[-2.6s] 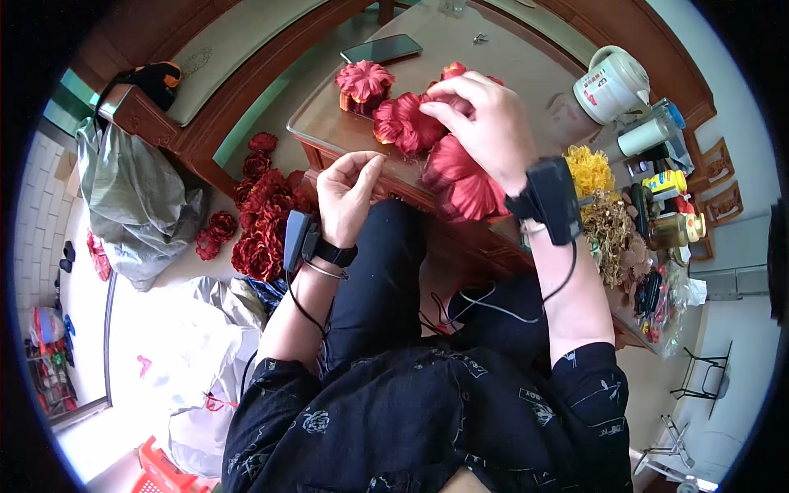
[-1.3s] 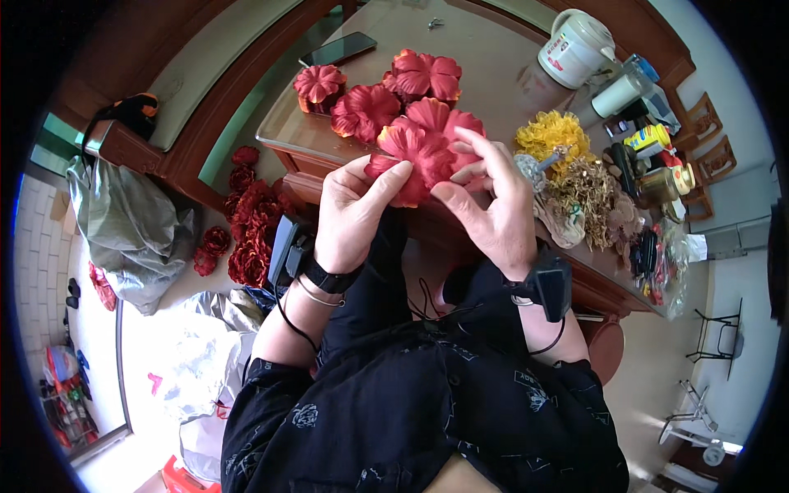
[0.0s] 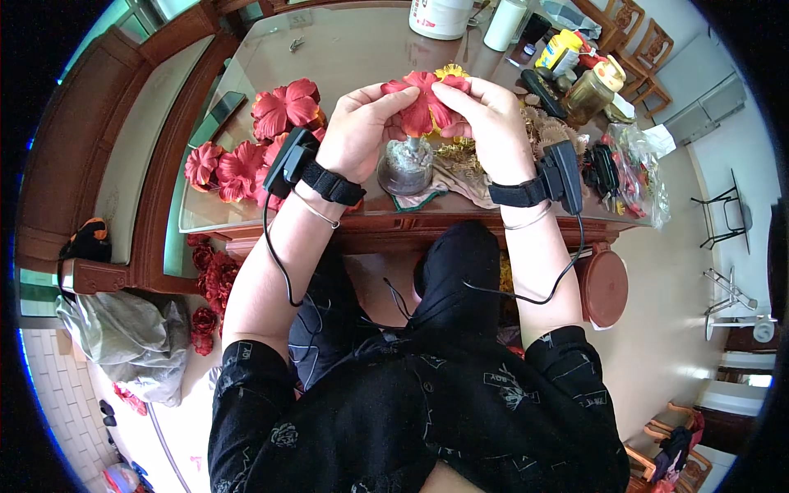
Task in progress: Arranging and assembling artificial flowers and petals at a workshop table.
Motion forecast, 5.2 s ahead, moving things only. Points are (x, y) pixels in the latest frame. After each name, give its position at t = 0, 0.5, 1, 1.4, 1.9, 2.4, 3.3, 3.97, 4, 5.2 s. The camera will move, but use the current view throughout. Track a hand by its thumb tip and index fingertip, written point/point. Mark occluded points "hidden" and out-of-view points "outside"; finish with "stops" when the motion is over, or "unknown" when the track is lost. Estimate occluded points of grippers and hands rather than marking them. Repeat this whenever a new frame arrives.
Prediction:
small red fabric petal layer: (422, 101) (416, 122) (424, 122) stops
yellow fringed flower stamen: hidden hidden hidden hidden hidden hidden (453, 120) (440, 123) (438, 123) (438, 143)
left hand: (408, 90)/(418, 89) (411, 110)/(416, 112) (397, 115)/(397, 123) (393, 122)/(394, 120) (394, 140)/(380, 118) (378, 161)/(373, 142) (387, 176)/(392, 171) (387, 180)/(392, 176) (388, 181)/(393, 175) (432, 156)/(434, 151)
right hand: (443, 87)/(433, 88) (433, 110)/(429, 114) (445, 110)/(435, 107) (446, 124)/(438, 121) (468, 130)/(470, 121) (430, 115)/(436, 101) (447, 124)/(453, 116) (434, 135)/(437, 131) (432, 138)/(435, 133) (459, 139)/(447, 138)

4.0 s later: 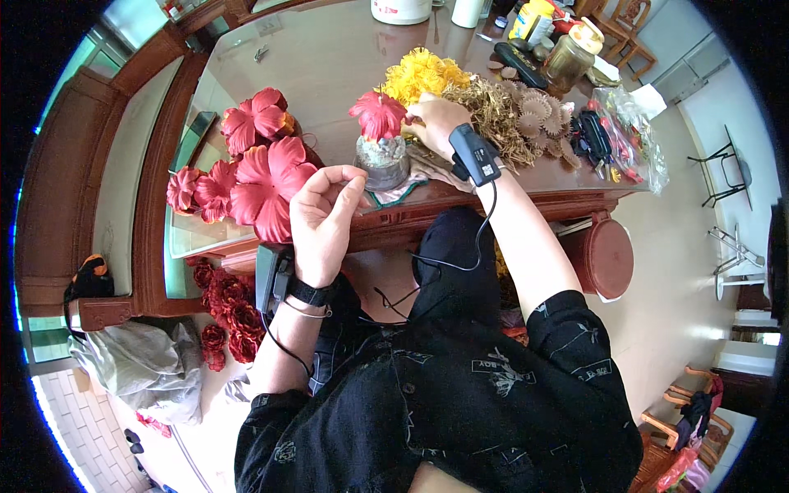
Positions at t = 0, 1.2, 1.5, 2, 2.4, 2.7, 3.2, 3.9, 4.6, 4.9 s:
yellow fringed flower stamen: (412, 110) (400, 135) (389, 116) (381, 84) (383, 80) (384, 82) (385, 94) (385, 95) stops
left hand: (358, 181)/(363, 174) (396, 149)/(400, 143) (384, 126)/(388, 127) (369, 91)/(377, 96) (371, 86)/(380, 91) (374, 88)/(383, 93) (377, 101)/(380, 106) (376, 99)/(379, 104) (376, 102)/(376, 106) (373, 105)/(372, 108)
right hand: (407, 127)/(410, 121) (423, 126)/(411, 127) (407, 108)/(401, 110) (390, 77)/(390, 82) (394, 71)/(395, 77) (397, 70)/(397, 78) (397, 85)/(394, 91) (391, 88)/(388, 96) (390, 92)/(389, 104) (388, 98)/(390, 108)

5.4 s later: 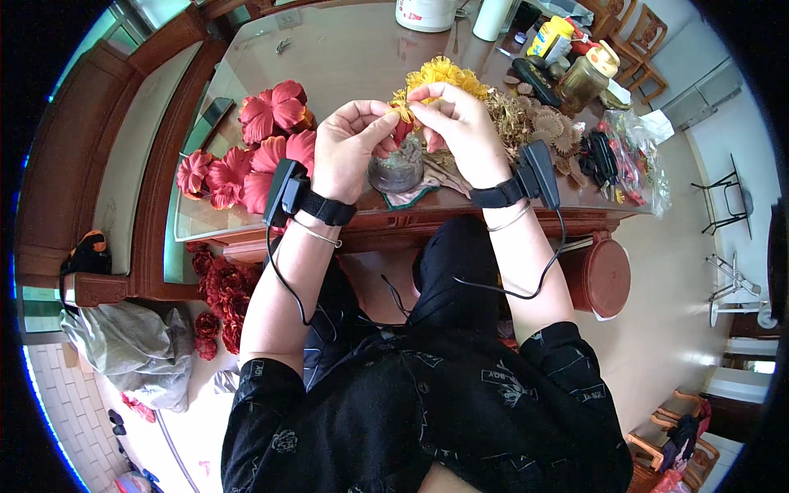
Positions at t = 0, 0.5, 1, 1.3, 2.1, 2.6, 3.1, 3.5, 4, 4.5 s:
medium red fabric petal layer: (229, 175) (229, 175) (229, 175) (229, 175) (229, 175) (241, 167) (222, 187) (321, 193) (379, 165) (406, 100)
left hand: (393, 115)/(389, 113) (396, 123)/(393, 103) (391, 145)/(381, 117) (385, 178)/(383, 156) (219, 175)/(219, 174) (251, 163)/(238, 162) (222, 175)/(217, 171) (322, 194)/(325, 156) (365, 163)/(375, 146) (389, 87)/(400, 84)
right hand: (415, 108)/(410, 107) (412, 119)/(413, 107) (437, 180)/(440, 173) (447, 182)/(446, 179) (391, 196)/(394, 192) (397, 204)/(398, 199) (362, 185)/(364, 164) (363, 176)/(354, 169) (405, 144)/(400, 143) (426, 78)/(422, 79)

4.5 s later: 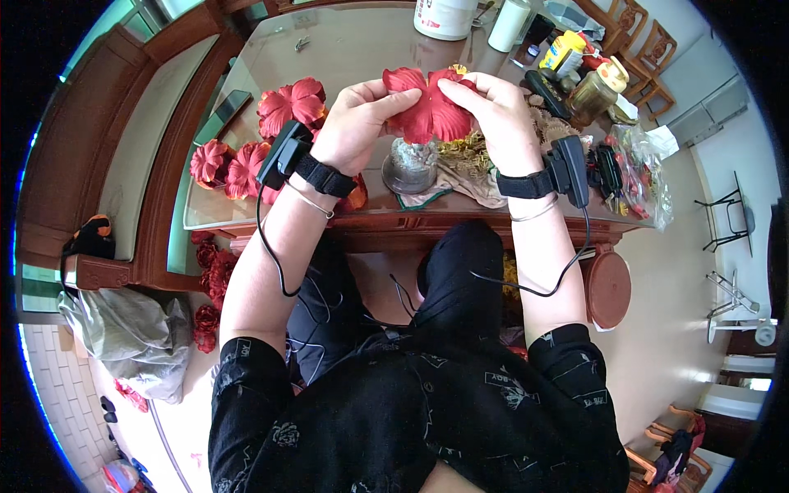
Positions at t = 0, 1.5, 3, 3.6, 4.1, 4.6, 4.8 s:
medium red fabric petal layer: (428, 104) (419, 113) (424, 117) (418, 118) stops
left hand: (411, 91)/(420, 88) (411, 106)/(415, 107) (389, 108)/(397, 108) (390, 108)/(396, 106) (325, 158)/(324, 146) (255, 205)/(257, 196) (249, 209)/(251, 201)
right hand: (446, 84)/(441, 85) (442, 104)/(439, 103) (464, 129)/(456, 121) (446, 186)/(449, 179) (385, 176)/(391, 168) (284, 120)/(289, 100) (288, 130)/(291, 105)

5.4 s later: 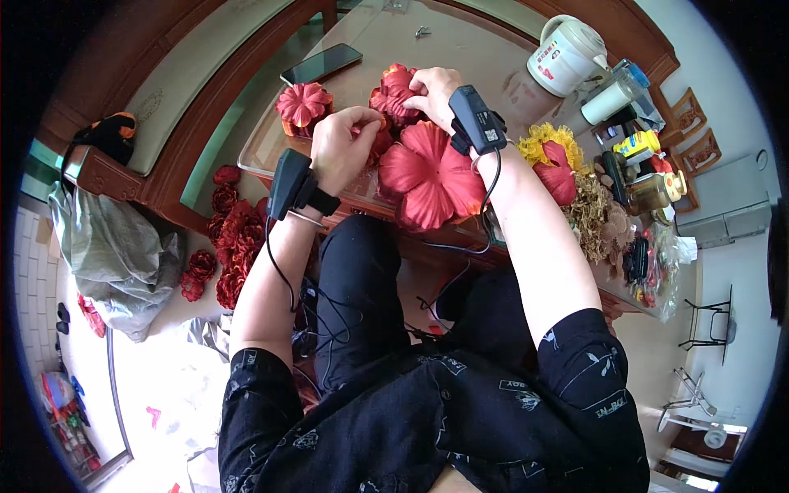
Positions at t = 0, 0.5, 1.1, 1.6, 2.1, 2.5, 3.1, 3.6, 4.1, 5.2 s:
large red fabric petal layer: (402, 94) (402, 94) (402, 94) (402, 94) (402, 94) (402, 94) (408, 89) (419, 90) (455, 60) (478, 185)
left hand: (377, 123)/(378, 117) (383, 123)/(383, 118) (391, 118)/(401, 99) (394, 121)/(405, 96) (392, 124)/(401, 98) (391, 124)/(401, 98) (397, 122)/(403, 91) (404, 122)/(413, 92) (394, 125)/(416, 94) (468, 193)/(476, 186)
right hand: (403, 103)/(414, 90) (407, 102)/(414, 99) (412, 93)/(414, 91) (414, 90)/(416, 89) (413, 104)/(418, 88) (411, 99)/(422, 96) (412, 102)/(427, 94) (425, 86)/(430, 84) (472, 41)/(468, 48) (502, 241)/(520, 223)

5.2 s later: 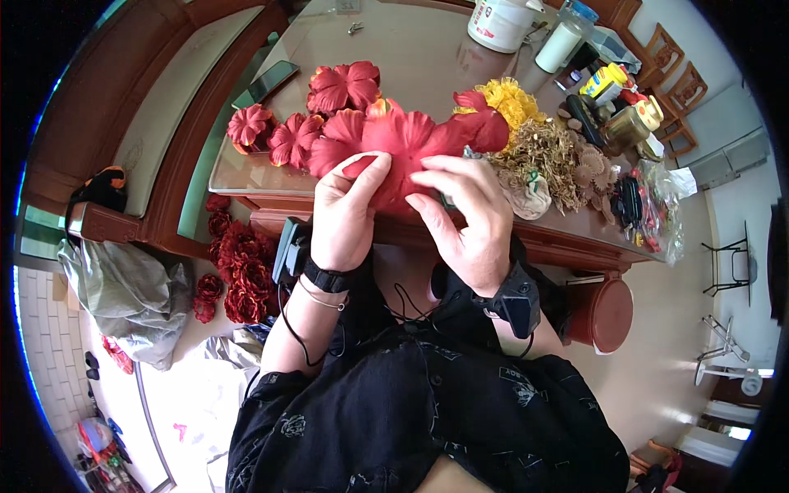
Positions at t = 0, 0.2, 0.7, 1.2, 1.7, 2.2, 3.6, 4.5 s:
large red fabric petal layer: (408, 154) (428, 174) (489, 146) (501, 111) (501, 107) (499, 109) (482, 125) (476, 124)
left hand: (379, 162)/(387, 154) (401, 181)/(407, 171) (465, 142)/(472, 140) (476, 98)/(483, 97) (474, 96)/(481, 98) (472, 106)/(478, 107) (461, 137)/(463, 128) (400, 227)/(405, 227)
right hand: (415, 199)/(428, 176) (452, 193)/(470, 159) (514, 149)/(500, 143) (522, 106)/(510, 106) (522, 102)/(511, 102) (519, 103)/(509, 101) (516, 110)/(496, 107) (434, 200)/(443, 185)

